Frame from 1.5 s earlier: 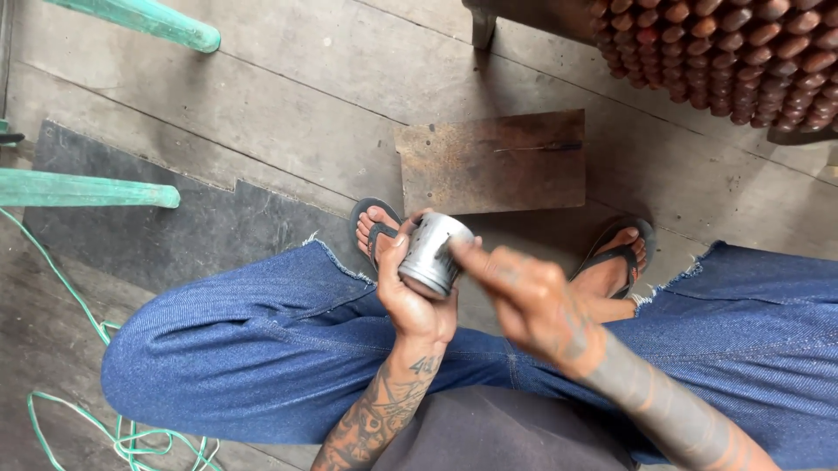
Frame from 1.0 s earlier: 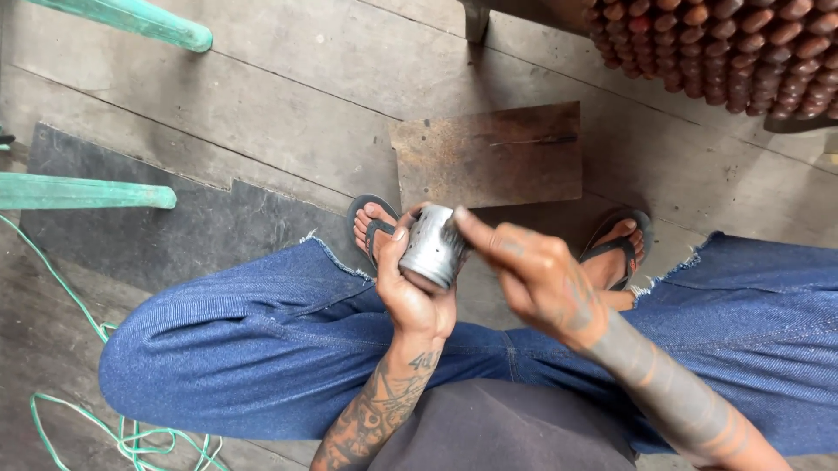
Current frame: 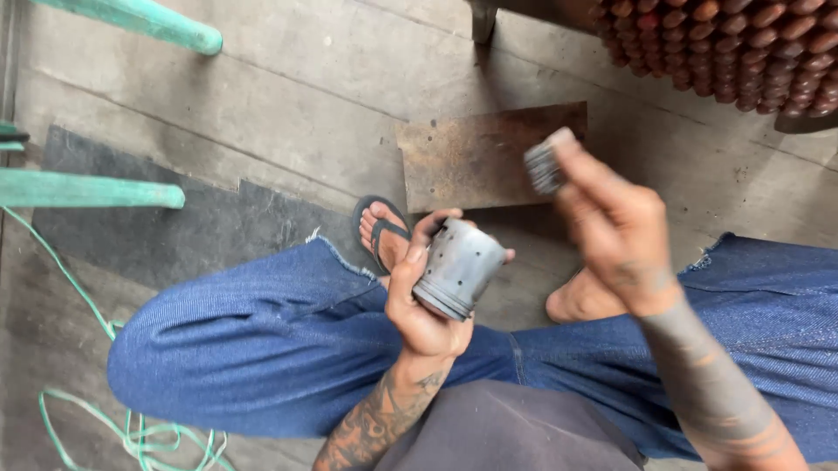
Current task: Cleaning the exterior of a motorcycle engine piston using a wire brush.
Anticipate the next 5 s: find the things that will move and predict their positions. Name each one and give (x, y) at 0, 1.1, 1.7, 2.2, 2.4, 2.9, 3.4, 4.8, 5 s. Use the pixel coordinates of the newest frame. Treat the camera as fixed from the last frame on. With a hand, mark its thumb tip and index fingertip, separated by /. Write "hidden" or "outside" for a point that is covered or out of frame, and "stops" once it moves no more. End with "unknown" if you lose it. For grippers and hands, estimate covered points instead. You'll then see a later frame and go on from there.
silver metal piston: (460, 268) (449, 304) (447, 268) (447, 261) (444, 262) (436, 261) (428, 257) (490, 251) (516, 240)
yellow-handled wire brush: (550, 173) (601, 260) (473, 291) (474, 254) (472, 255) (466, 255) (449, 269) (537, 182) (537, 182)
left hand: (413, 246)/(445, 211) (407, 295)/(440, 239) (413, 263)/(433, 212) (416, 252)/(435, 211) (412, 253)/(429, 211) (401, 247)/(417, 212) (394, 241)/(414, 209) (432, 220)/(510, 226) (461, 243)/(520, 227)
right hand: (567, 192)/(553, 144) (618, 288)/(624, 201) (503, 314)/(470, 276) (506, 276)/(475, 228) (501, 275)/(473, 232) (495, 266)/(464, 233) (481, 286)/(450, 258) (497, 306)/(482, 208) (500, 284)/(510, 197)

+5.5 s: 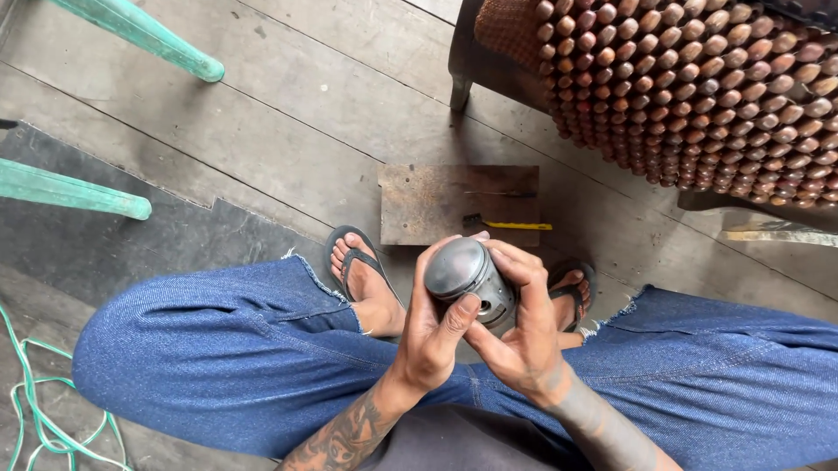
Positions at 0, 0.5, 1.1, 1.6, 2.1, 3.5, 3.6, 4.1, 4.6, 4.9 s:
silver metal piston: (469, 281) (473, 284) (482, 295) (479, 301) (479, 299) (480, 289) (478, 289) (478, 294) (496, 300) (468, 285)
thin dark piston ring: hidden hidden hidden (459, 261) (463, 257) (472, 235) (470, 236) (473, 248) (543, 161) (505, 190)
left hand: (474, 303)/(461, 239) (492, 313)/(475, 250) (489, 318)/(490, 260) (484, 328)/(474, 254) (487, 328)/(468, 252) (494, 317)/(465, 247) (490, 317)/(462, 245) (491, 332)/(468, 242) (504, 321)/(498, 252) (457, 296)/(484, 240)
right hand: (461, 321)/(491, 254) (499, 310)/(499, 259) (501, 302)/(512, 266) (491, 321)/(519, 300) (491, 320)/(510, 296) (490, 315)/(528, 274) (491, 312)/(527, 274) (495, 334)/(504, 299) (565, 200)/(558, 197) (500, 213)/(508, 206)

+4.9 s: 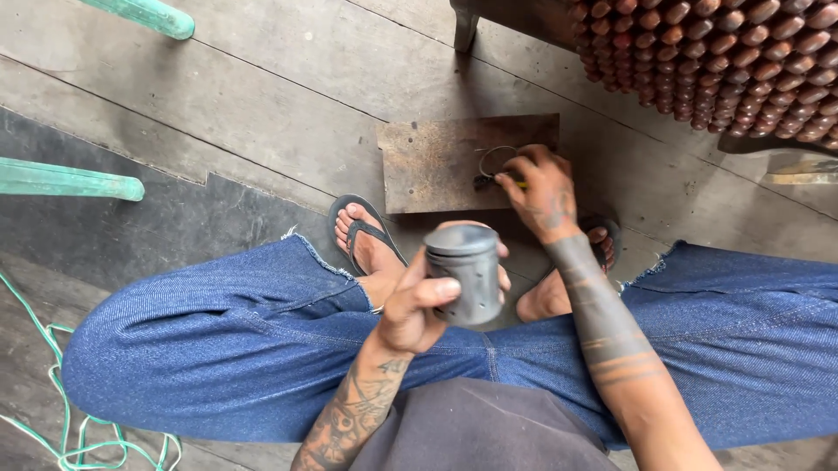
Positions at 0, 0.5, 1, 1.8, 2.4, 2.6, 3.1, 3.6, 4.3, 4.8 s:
silver metal piston: (463, 273) (386, 257) (411, 269) (443, 256) (448, 263) (448, 265) (447, 267) (450, 275) (458, 282) (468, 284)
thin dark piston ring: (500, 164) (455, 167) stops
left hand: (451, 289)/(479, 219) (361, 259)/(387, 201) (371, 245)/(385, 203) (440, 278)/(439, 209) (454, 295)/(443, 219) (448, 295)/(443, 224) (456, 288)/(433, 222) (459, 307)/(416, 218) (463, 316)/(426, 229) (471, 319)/(440, 226)
right hand: (498, 179)/(507, 170) (459, 177)/(459, 148) (449, 277)/(420, 206) (443, 286)/(451, 205) (469, 295)/(480, 199) (466, 300)/(483, 203) (467, 294)/(484, 205) (476, 310)/(490, 217) (476, 314)/(516, 221) (490, 318)/(547, 237)

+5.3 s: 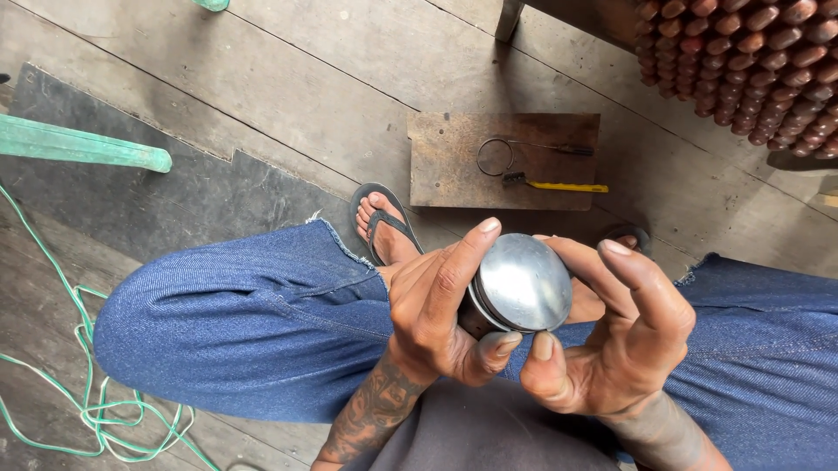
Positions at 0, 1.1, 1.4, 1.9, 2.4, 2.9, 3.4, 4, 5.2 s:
silver metal piston: (517, 288) (491, 288) (495, 293) (502, 315) (498, 338) (511, 344) (513, 329) (482, 303) (490, 352)
left hand: (519, 335)/(488, 225) (514, 346)/(451, 246) (500, 350)/(470, 234) (532, 361)/(481, 270) (511, 357)/(482, 326) (511, 362)/(488, 345) (509, 357)/(509, 318) (511, 351)/(461, 257) (436, 339)/(488, 271)
right hand: (535, 334)/(621, 257) (516, 343)/(595, 245) (519, 348)/(600, 240) (535, 358)/(614, 274) (555, 390)/(507, 286) (504, 405)/(520, 321) (529, 376)/(539, 313) (514, 364)/(510, 257) (497, 404)/(509, 320)

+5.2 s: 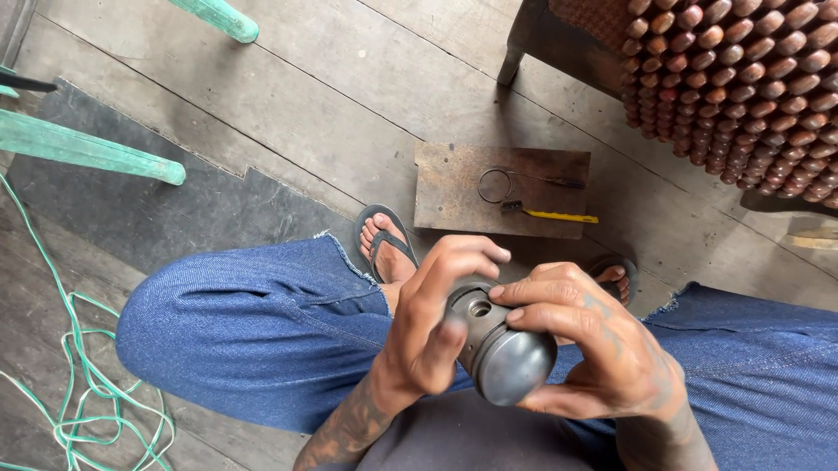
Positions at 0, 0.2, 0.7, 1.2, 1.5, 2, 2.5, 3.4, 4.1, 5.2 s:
silver metal piston: (500, 344) (505, 356) (498, 351) (497, 307) (494, 310) (492, 319) (496, 355) (499, 345) (467, 328) (541, 269)
left hand: (459, 322)/(499, 273) (529, 442)/(510, 315) (512, 394)/(504, 303) (489, 311)/(493, 266) (493, 308)/(492, 275) (483, 314)/(489, 283) (490, 357)/(503, 323) (516, 371)/(514, 321) (482, 352)/(476, 306) (517, 332)/(514, 305)
right hand: (503, 398)/(517, 318) (506, 403)/(523, 316) (508, 401)/(509, 312) (504, 366)/(513, 269) (497, 367)/(514, 272) (499, 380)/(511, 285) (517, 422)/(518, 337) (520, 377)/(522, 331) (475, 370)/(481, 289) (505, 297)/(582, 242)

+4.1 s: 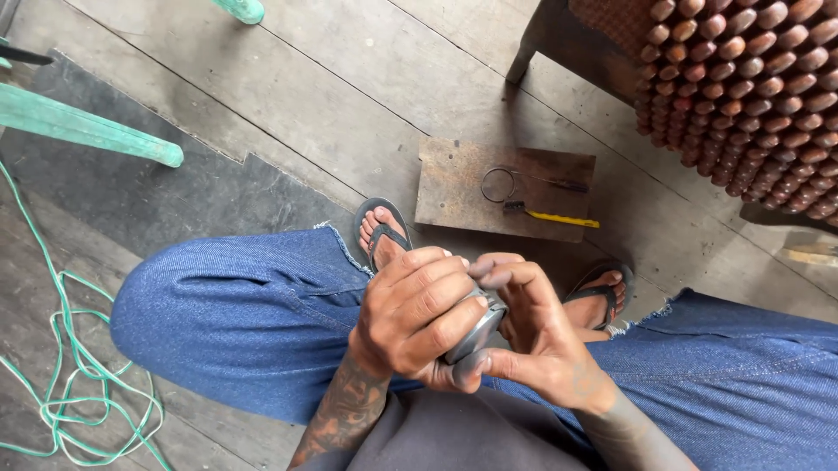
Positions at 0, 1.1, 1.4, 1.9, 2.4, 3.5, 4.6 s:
silver metal piston: (471, 324) (549, 266) (554, 261) (552, 252) (565, 237) (579, 237) (554, 251)
left hand: (487, 349)/(483, 302) (521, 329)/(520, 302) (520, 319)/(522, 299) (572, 338)/(523, 287) (566, 288)/(530, 298) (527, 273)/(519, 242) (500, 239)/(520, 184)
right hand: (477, 367)/(485, 285) (510, 293)/(595, 240) (511, 294)/(607, 231) (497, 292)/(561, 218) (539, 272)/(570, 196) (540, 237)/(599, 232) (534, 313)/(581, 225)

